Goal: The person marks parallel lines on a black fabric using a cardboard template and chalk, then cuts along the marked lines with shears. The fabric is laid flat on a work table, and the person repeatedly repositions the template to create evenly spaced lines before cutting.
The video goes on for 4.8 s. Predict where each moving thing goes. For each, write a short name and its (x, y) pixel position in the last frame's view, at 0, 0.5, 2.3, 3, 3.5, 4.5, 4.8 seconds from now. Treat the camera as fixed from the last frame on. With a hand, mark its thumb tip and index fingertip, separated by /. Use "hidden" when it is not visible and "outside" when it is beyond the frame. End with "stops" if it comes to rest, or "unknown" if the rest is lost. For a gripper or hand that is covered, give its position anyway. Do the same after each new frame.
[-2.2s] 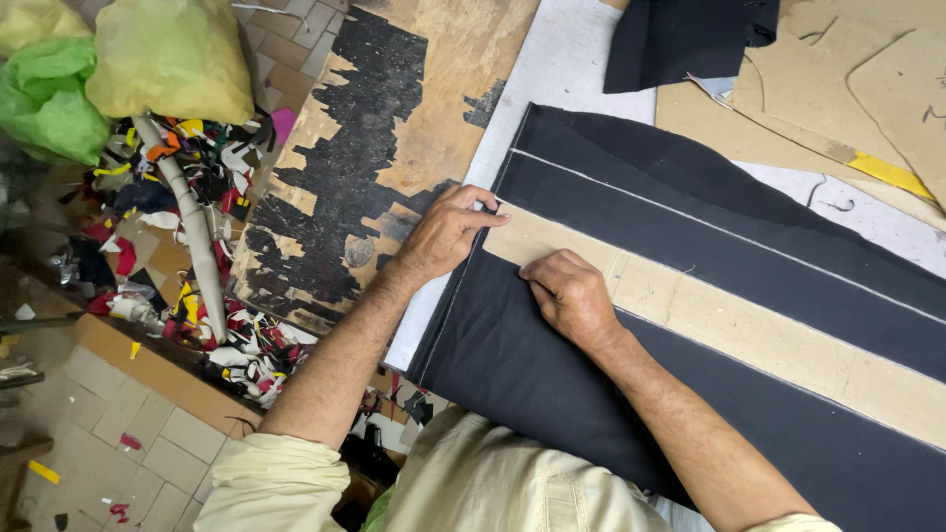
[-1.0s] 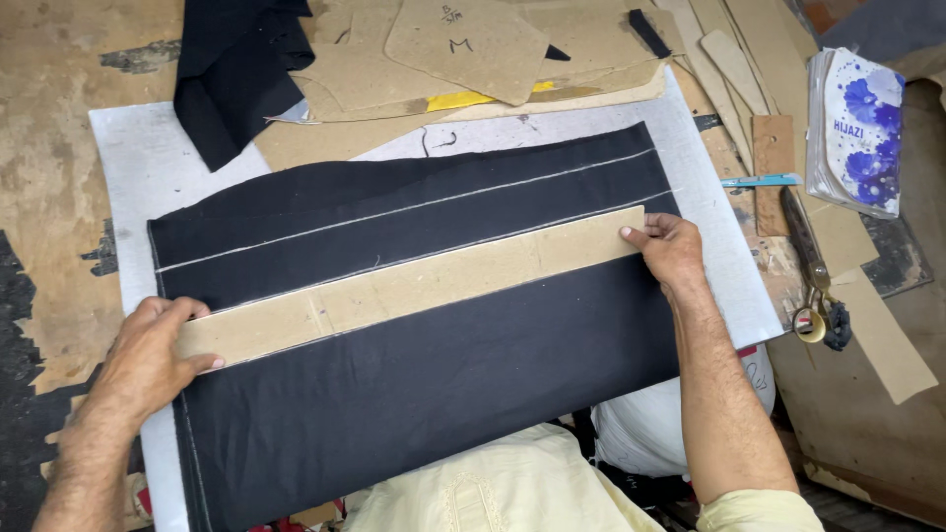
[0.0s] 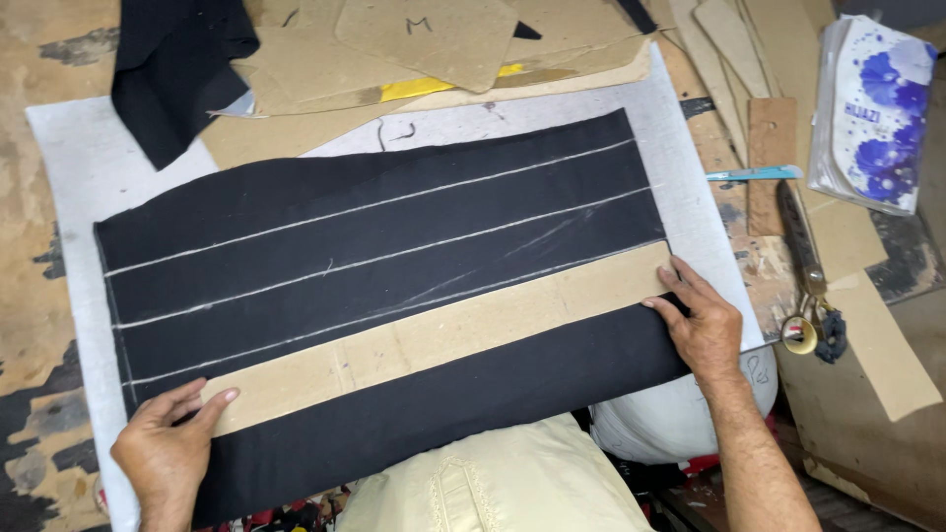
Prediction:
long cardboard strip template: (455, 330) (491, 308) (499, 298) (467, 314) (470, 315) (473, 320) (457, 322)
small white tailor's chalk: hidden hidden hidden (247, 417) (187, 431) (197, 430) (351, 385)
left hand: (230, 398)/(201, 390) (243, 419)/(217, 392) (237, 412)/(218, 385) (192, 406)/(196, 385) (198, 401)/(201, 384) stops
right hand: (645, 302)/(661, 270) (654, 285)/(661, 269) (650, 275)/(664, 261) (254, 415)/(237, 414) (200, 432)/(187, 429) (220, 436)/(200, 430) (368, 390)/(354, 388)

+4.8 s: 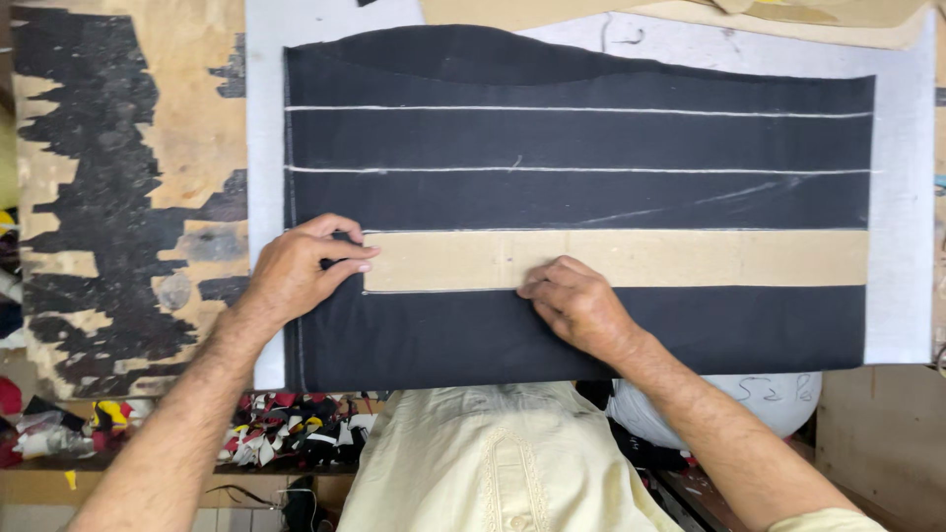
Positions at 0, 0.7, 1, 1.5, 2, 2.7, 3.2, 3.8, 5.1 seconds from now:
long cardboard strip template: (621, 259) (611, 261) (602, 260) (571, 248) (570, 248) (578, 247) (566, 251) (545, 258) (269, 23)
small white tailor's chalk: (522, 291) (886, 286) hidden hidden hidden (369, 287) (277, 285) hidden hidden
left hand: (363, 268)/(372, 253) (367, 263)/(374, 248) (400, 275)/(390, 246) (373, 277)/(342, 245) (341, 281)/(315, 248) (289, 272)/(303, 250) (245, 272)/(231, 211) (262, 268)/(259, 218) (92, 248)/(84, 229)
right hand: (536, 301)/(527, 295) (899, 294)/(895, 284) (873, 276)/(871, 272) (820, 265)/(822, 259) (796, 264)/(791, 251) (374, 290)/(375, 282) (277, 292)/(278, 275) (889, 252)/(899, 244) outside

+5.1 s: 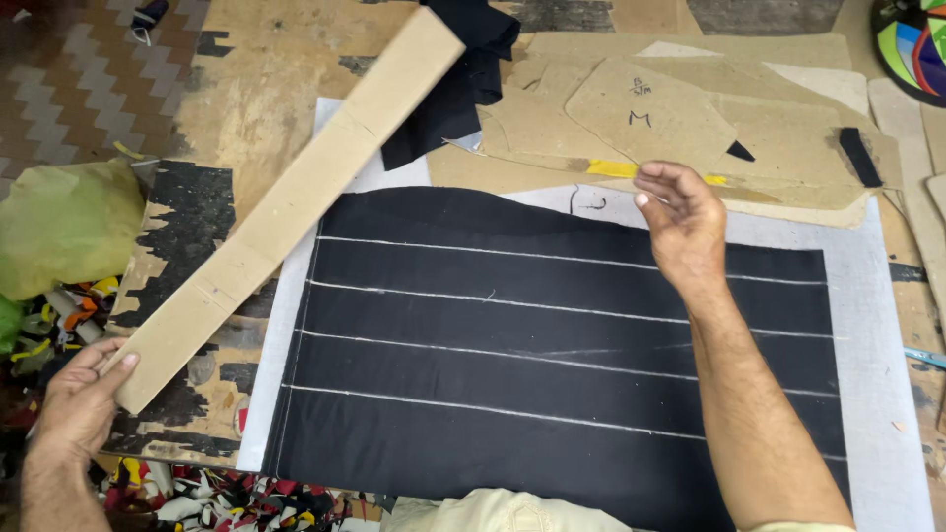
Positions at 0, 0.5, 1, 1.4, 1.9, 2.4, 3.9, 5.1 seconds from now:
long cardboard strip template: (293, 207) (275, 218) (275, 218) (275, 218) (275, 218) hidden (527, 406) (614, 348)
large black fabric with chalk lines: (559, 359) (559, 359) (557, 362) (563, 364) (591, 258) (574, 250) (581, 269) (581, 269)
left hand: (144, 338)/(144, 322) (299, 255)/(273, 235) (353, 234)/(328, 218) (344, 211)/(334, 212) (308, 63)/(295, 87) (380, 99)/(364, 94) (410, 435)/(455, 352) (405, 348)/(386, 322)
right hand: (640, 197)/(646, 170) (829, 266)/(835, 258) (820, 264)/(823, 266) (846, 271)/(845, 278) (928, 159)/(925, 166) (830, 160)/(837, 157) (709, 427)/(726, 397) (812, 402)/(822, 380)

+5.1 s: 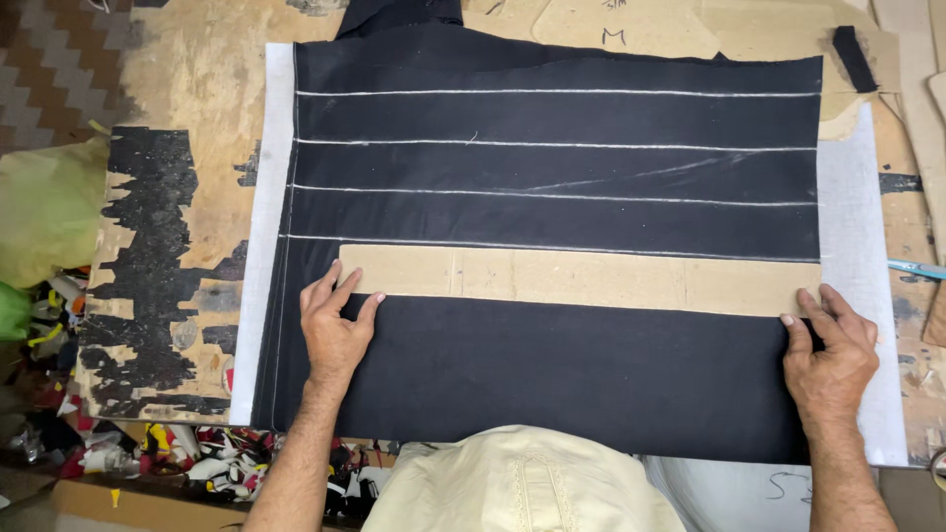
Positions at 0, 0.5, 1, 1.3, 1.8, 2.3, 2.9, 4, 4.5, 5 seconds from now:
long cardboard strip template: (576, 278) (581, 284) (582, 285) (572, 287) (560, 291) (585, 281) (564, 277) (559, 277) (557, 277) (581, 277)
left hand: (381, 298)/(359, 273) (376, 304)/(355, 281) (379, 301)/(359, 274) (379, 297)/(359, 254) (339, 277)/(343, 269) (366, 293)/(361, 278) (364, 290)/(353, 264) (359, 290)/(349, 265) (363, 293)/(346, 261) (372, 302)/(356, 268)
right hand: (790, 320)/(799, 297) (790, 320)/(805, 295) (792, 318)/(804, 296) (785, 316)/(803, 286) (822, 299)/(805, 289) (795, 320)/(805, 291) (795, 315)/(801, 295) (787, 298)/(786, 281) (784, 305)/(787, 293) (798, 319)/(806, 295)

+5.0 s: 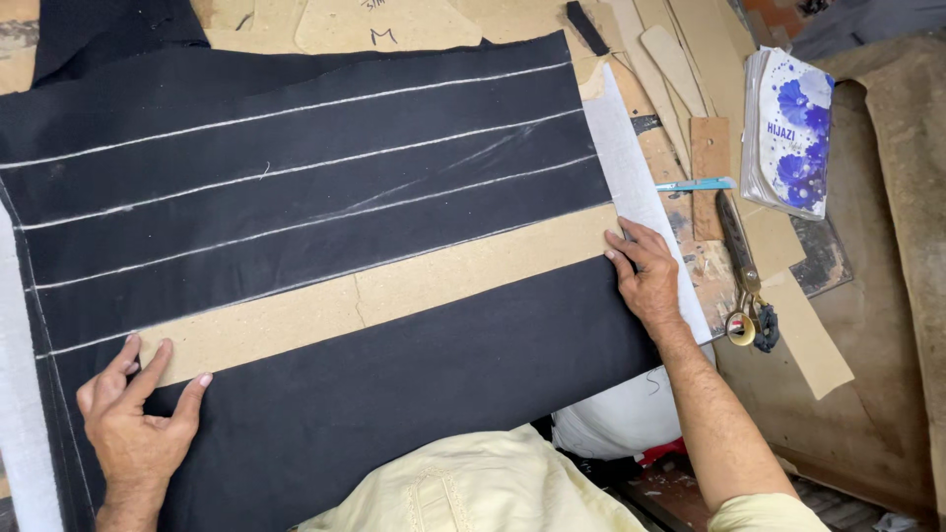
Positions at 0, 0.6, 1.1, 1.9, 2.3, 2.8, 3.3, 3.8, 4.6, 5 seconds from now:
long cardboard strip template: (411, 284) (415, 285) (413, 286) (425, 279) (408, 289) (381, 300) (380, 302) (380, 300) (397, 289) (399, 292)
small white tailor's chalk: hidden hidden hidden hidden (253, 370) (227, 360) (190, 379) (127, 398) (145, 397) (177, 385)
left hand: (207, 383)/(169, 353) (210, 385)/(168, 358) (205, 386)/(168, 357) (191, 371)/(176, 341) (145, 364)/(154, 340) (165, 393)/(141, 344) (140, 368)/(148, 345) (127, 363)/(140, 343) (138, 362)/(148, 339) (138, 362)/(150, 340)
right hand: (609, 252)/(607, 231) (610, 252)/(629, 217) (614, 248)/(614, 225) (676, 241)/(676, 240) (264, 370)/(256, 366) (232, 358)/(223, 355) (197, 376)/(192, 371) (142, 392)/(134, 391) (152, 398)/(153, 390) (185, 385)/(189, 384)

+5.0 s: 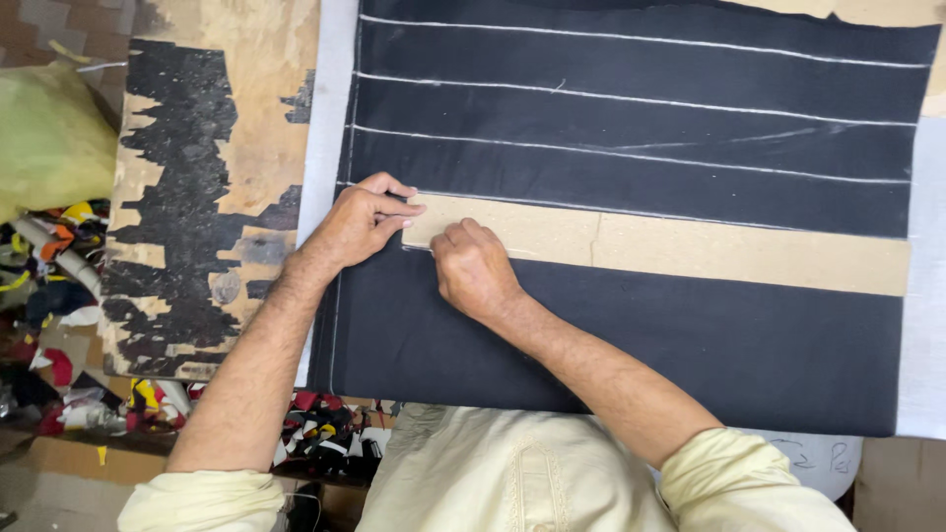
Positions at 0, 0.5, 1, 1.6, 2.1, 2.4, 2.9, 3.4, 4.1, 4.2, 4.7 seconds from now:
long cardboard strip template: (658, 248) (647, 246) (671, 246) (619, 235) (609, 237) (600, 233) (589, 227) (571, 226) (610, 241) (613, 241) (602, 316)
small white tailor's chalk: (433, 251) (765, 285) hidden hidden hidden (495, 252) (400, 240) (358, 233) hidden hidden hidden
left hand: (410, 219)/(426, 205) (409, 222)/(427, 209) (417, 223)/(438, 203) (397, 236)/(387, 197) (380, 231)/(376, 196) (366, 217)/(371, 196) (348, 208)/(364, 192) (315, 205)/(331, 161) (368, 230)/(376, 194) (355, 230)/(362, 209) (366, 284)/(353, 265)
right hand: (438, 254)/(441, 255) (778, 292)/(779, 284) (938, 293)/(941, 287) (843, 277)/(844, 271) (845, 269)/(849, 266) (506, 255)/(504, 250) (408, 244)/(405, 236) (377, 241)/(373, 238) (841, 258)/(853, 250) (878, 274)/(884, 267) (849, 356)/(880, 340)

